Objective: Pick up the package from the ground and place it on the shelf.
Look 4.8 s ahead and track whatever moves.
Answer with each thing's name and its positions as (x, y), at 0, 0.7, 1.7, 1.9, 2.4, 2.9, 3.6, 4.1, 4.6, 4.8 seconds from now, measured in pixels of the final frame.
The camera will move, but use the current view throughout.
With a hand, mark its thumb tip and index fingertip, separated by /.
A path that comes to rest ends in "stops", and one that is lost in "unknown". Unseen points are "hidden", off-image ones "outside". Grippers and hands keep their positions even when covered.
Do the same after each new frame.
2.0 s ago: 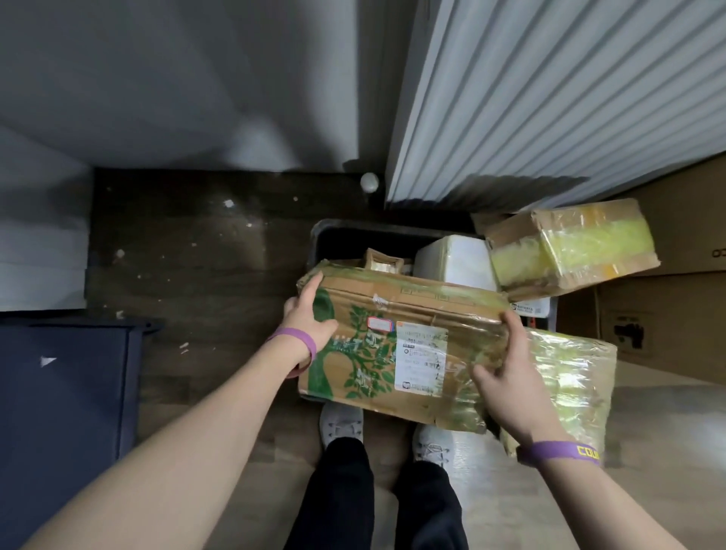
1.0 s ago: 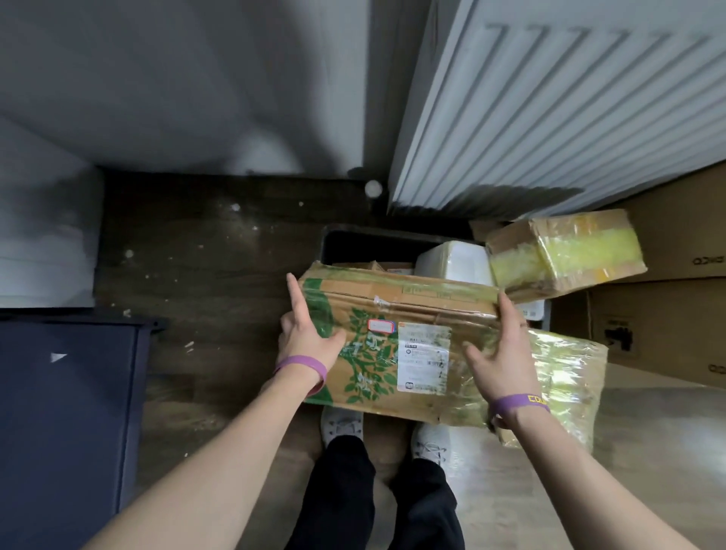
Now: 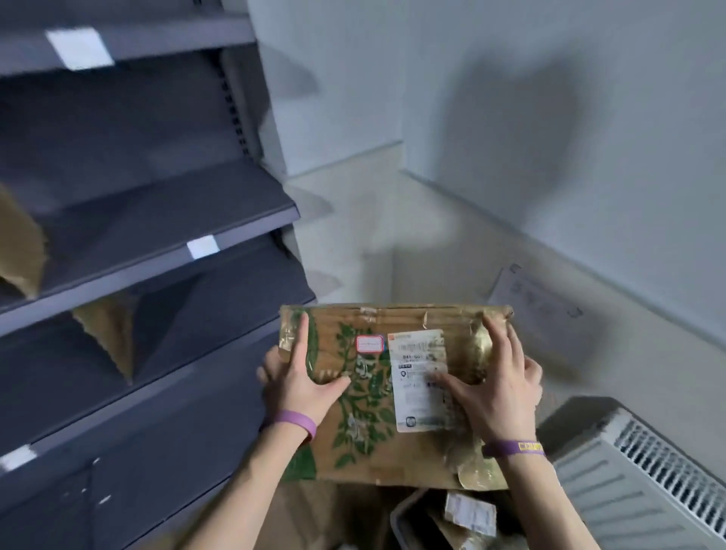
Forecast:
large cardboard box with green tree print: (395, 394) (90, 444) (120, 395) (149, 338) (169, 206) (160, 198) (139, 182) (140, 179) (128, 183) (128, 183)
left hand: (347, 372)/(299, 310) outside (35, 410)/outside (87, 342)/outside (111, 205)/(37, 167) (95, 179)/(60, 165) (133, 203)/(111, 170) (125, 200)/(103, 165) (137, 234)/(127, 201) (175, 316)/(180, 290)
right hand: (430, 377)/(480, 319) (152, 384)/(202, 263) (169, 345)/(210, 243) (194, 295)/(234, 203) (184, 163)/(214, 119) (160, 150)/(183, 139) (176, 196)/(140, 159) (170, 189)/(143, 152) (182, 235)/(167, 195) (213, 321)/(222, 287)

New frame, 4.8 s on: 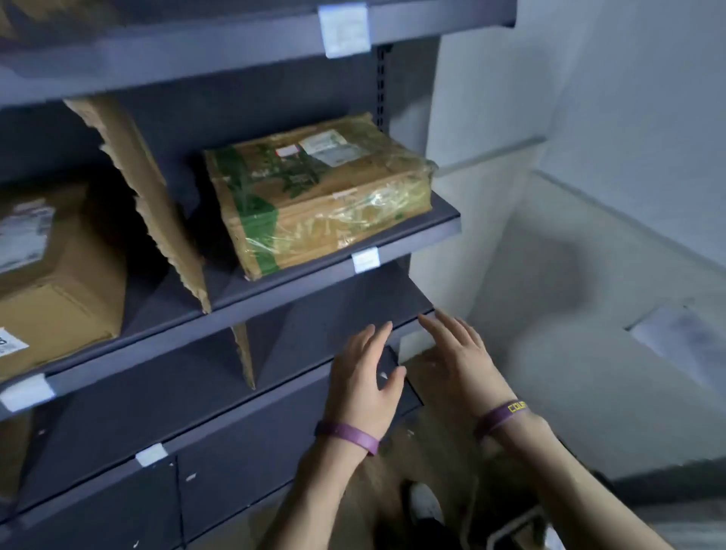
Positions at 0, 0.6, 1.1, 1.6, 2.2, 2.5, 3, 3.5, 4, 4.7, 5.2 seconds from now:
left hand: (403, 363)/(391, 325) outside/(640, 529) outside outside outside outside outside unknown
right hand: (420, 364)/(422, 322) outside outside outside outside outside outside unknown

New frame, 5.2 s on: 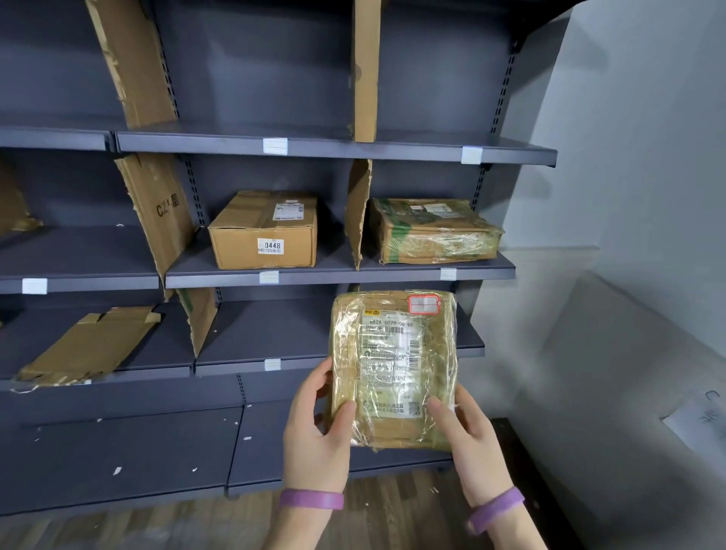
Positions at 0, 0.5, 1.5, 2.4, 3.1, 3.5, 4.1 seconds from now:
small parcel wrapped in yellow-green tape: (394, 369) (398, 366) (422, 325) (418, 385) (331, 387) (269, 394) (257, 334)
left hand: (350, 405)/(336, 363) (359, 395)/(345, 353) (401, 331)/(388, 308) (398, 387)/(382, 366) (306, 395)/(292, 373) (239, 403)/(231, 379) (250, 356)/(233, 322)
right hand: (431, 400)/(425, 374) (436, 391)/(444, 358) (446, 326)/(444, 316) (436, 383)/(438, 370) (347, 384)/(349, 368) (277, 385)/(282, 383) (247, 358)/(265, 313)

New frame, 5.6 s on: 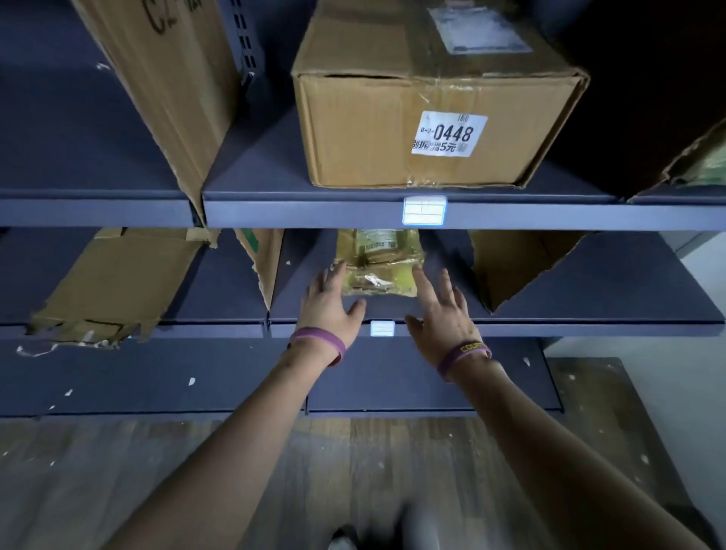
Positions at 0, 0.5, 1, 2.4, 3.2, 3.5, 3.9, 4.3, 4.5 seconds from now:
left hand: (361, 296)/(342, 259) (425, 422)/(401, 365) outside outside outside outside unknown
right hand: (412, 315)/(418, 264) (450, 456)/(480, 388) outside outside outside outside unknown

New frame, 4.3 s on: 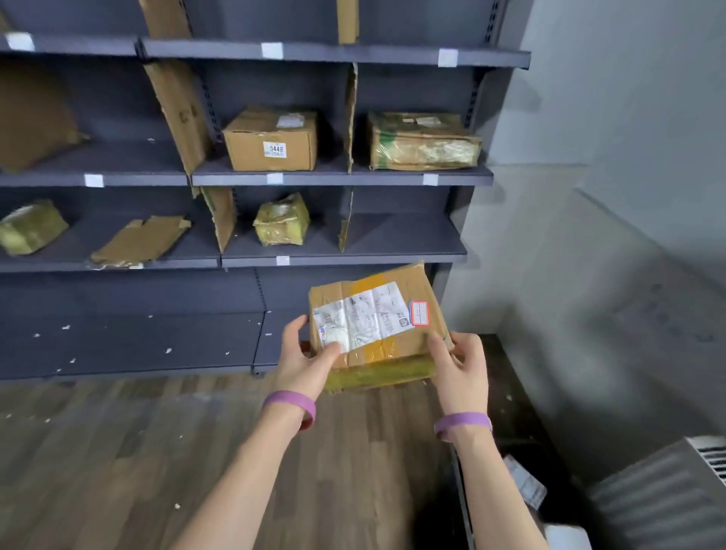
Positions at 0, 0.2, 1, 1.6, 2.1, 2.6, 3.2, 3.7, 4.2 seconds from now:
small cardboard box with orange and yellow tape: (377, 327) (347, 310) (309, 259) (252, 262) (261, 263) (299, 244) (223, 246) (127, 283) outside
left hand: (342, 343)/(314, 317) (308, 349)/(258, 294) (276, 318)/(212, 286) (223, 264)/(153, 254) (241, 272)/(177, 235) (268, 273)/(242, 249) (216, 282)/(190, 249) (114, 314)/(86, 285) outside
right hand: (432, 334)/(439, 342) (393, 314)/(412, 308) (350, 262)/(374, 257) (268, 316)/(342, 269) (293, 295)/(351, 266) (324, 277)/(335, 268) (241, 267)/(258, 233) (143, 293)/(152, 259) outside

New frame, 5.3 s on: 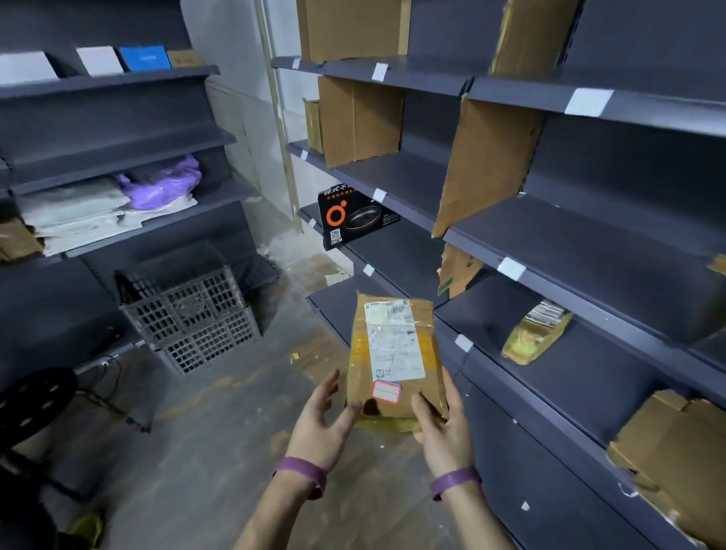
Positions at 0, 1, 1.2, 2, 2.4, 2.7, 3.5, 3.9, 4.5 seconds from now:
small cardboard box with orange and yellow tape: (392, 361) (334, 243) (346, 236) (368, 227) (376, 230) (380, 232) (384, 233) (378, 224) (378, 224)
left hand: (359, 402)/(339, 367) (319, 259)/(317, 250) (326, 249)/(324, 240) (356, 237)/(364, 230) (373, 237)/(380, 230) (373, 243)/(382, 237) (378, 245)/(391, 230) (353, 249)/(363, 238) (364, 271)/(381, 262)
right hand: (414, 396)/(436, 365) (343, 265)/(371, 266) (358, 265)/(377, 257) (377, 248)/(396, 249) (383, 237)/(407, 238) (388, 252)/(398, 242) (396, 260)/(407, 239) (366, 258)/(385, 247) (370, 284)/(395, 280)

